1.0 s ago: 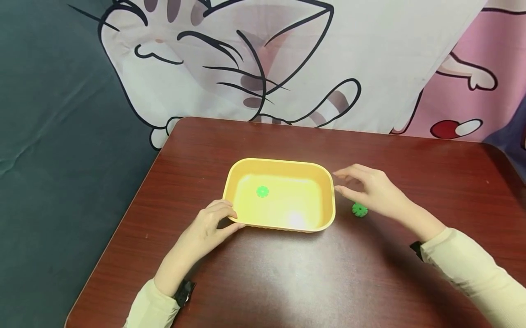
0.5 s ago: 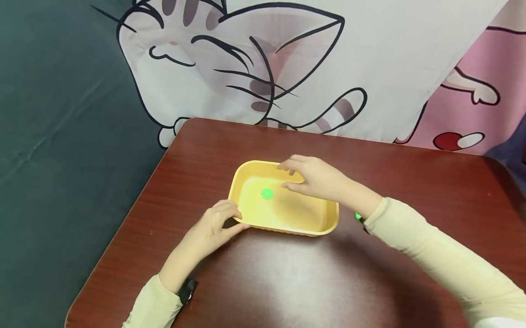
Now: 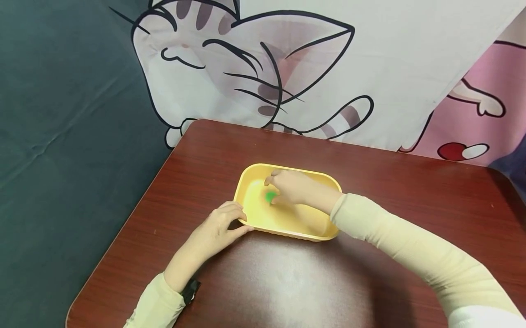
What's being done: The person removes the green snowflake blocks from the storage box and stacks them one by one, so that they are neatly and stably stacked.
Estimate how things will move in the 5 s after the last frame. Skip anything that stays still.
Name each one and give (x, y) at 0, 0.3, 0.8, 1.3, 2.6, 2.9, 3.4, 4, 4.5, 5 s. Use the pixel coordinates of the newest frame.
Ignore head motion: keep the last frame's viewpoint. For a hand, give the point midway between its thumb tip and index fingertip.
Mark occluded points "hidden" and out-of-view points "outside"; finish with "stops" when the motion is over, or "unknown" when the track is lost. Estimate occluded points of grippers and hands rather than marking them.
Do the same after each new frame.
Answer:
green snowflake block: (271, 197) (271, 197) (271, 195) (269, 196) (266, 192) (270, 182) (324, 179) (371, 211) (376, 217) (371, 217)
right hand: (267, 194) (265, 195) (267, 198) (266, 201) (264, 197) (268, 185) (324, 182) (372, 212) (377, 218) (373, 220)

